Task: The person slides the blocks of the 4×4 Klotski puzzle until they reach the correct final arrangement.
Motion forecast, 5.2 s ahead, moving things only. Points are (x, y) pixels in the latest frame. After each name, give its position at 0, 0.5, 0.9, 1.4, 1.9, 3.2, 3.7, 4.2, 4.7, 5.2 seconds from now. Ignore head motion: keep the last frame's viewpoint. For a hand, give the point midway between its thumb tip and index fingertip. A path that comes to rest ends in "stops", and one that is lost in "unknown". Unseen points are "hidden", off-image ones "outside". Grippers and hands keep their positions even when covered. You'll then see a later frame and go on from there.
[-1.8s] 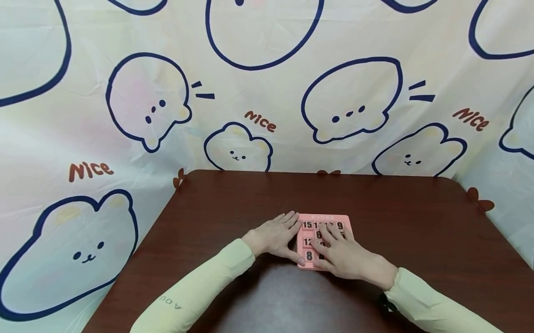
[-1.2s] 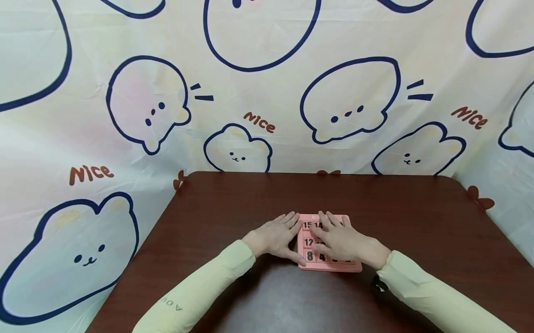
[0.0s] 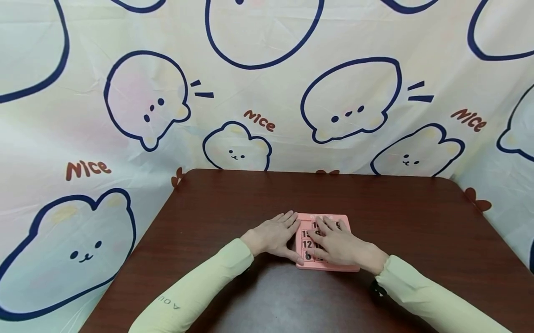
pink number 9 tile: (339, 225) hidden hidden hidden hidden (336, 225) (335, 225) (328, 225) stops
right hand: (303, 242) (313, 232) (308, 232) unknown

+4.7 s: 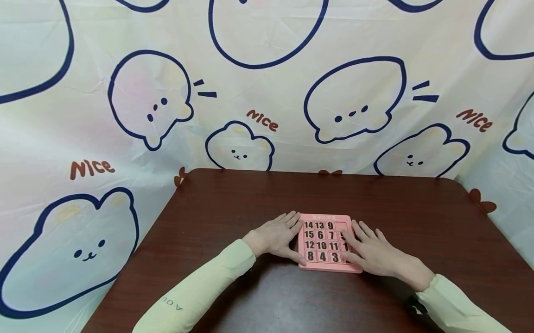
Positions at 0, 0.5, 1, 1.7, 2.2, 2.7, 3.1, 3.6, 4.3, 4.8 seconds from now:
pink number 1 tile: (345, 247) (345, 247) (346, 247) (346, 246) (344, 238) stops
pink number 2 tile: (348, 258) (348, 258) (348, 258) (348, 258) (348, 258) (348, 258) (348, 257) (347, 252) (346, 246) (346, 246)
right hand: (336, 243) (338, 245) (336, 235) (338, 257) (337, 250) (339, 253) (343, 272) (342, 271) (329, 272) (333, 273)

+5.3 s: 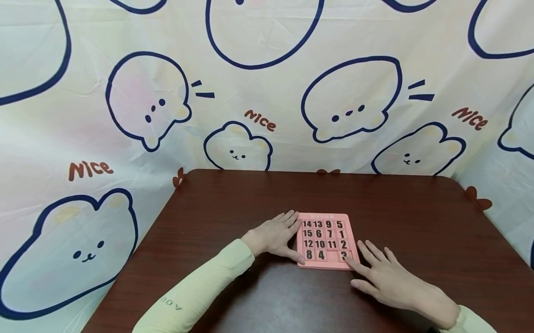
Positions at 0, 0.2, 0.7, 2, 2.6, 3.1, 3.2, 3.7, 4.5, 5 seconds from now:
pink number 8 tile: (309, 254) (309, 254) (309, 254) (310, 255) (317, 255) (322, 256) stops
pink number 12 tile: (309, 243) (309, 243) (309, 243) (309, 243) (309, 243) (309, 243) (309, 243) (308, 249) (309, 256) (309, 256)
right hand: (342, 269) (344, 270) (317, 267) (311, 264) (312, 266) (313, 256) (311, 251) (308, 255) (305, 240) (305, 250)

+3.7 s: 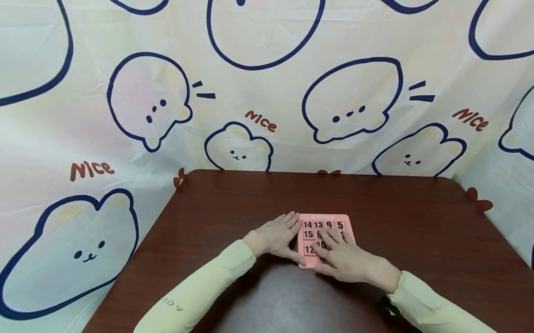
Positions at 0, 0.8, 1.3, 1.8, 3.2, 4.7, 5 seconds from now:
right hand: (308, 256) (305, 241) (305, 251) (305, 242) (315, 235) unknown

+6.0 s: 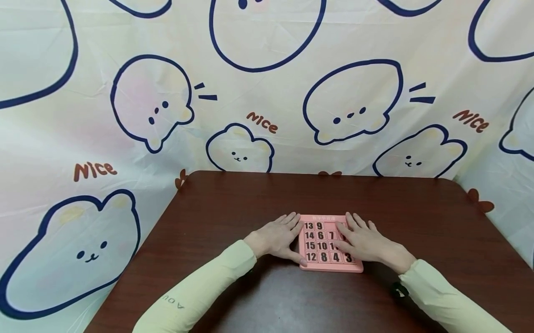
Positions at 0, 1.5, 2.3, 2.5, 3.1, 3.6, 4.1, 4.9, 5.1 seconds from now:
pink number 2 tile: hidden hidden hidden hidden (346, 247) (345, 246) (344, 237) stops
right hand: (330, 233) (330, 237) (333, 239) (332, 235) (338, 247) (342, 258) (338, 247) (341, 260) (344, 269)

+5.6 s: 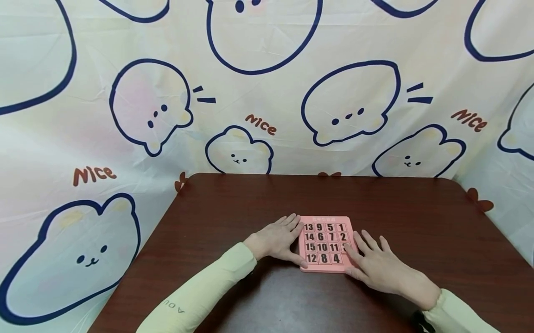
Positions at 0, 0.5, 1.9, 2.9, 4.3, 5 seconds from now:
pink number 4 tile: (336, 258) (337, 258) hidden (348, 259) hidden hidden
pink number 8 tile: (324, 258) (324, 258) (324, 258) (335, 258) hidden hidden
pink number 12 tile: (311, 258) (311, 258) (311, 258) (311, 258) (323, 259) (323, 259)
right hand: (339, 258) (327, 268) (322, 268) (332, 270) (323, 264) (309, 254)

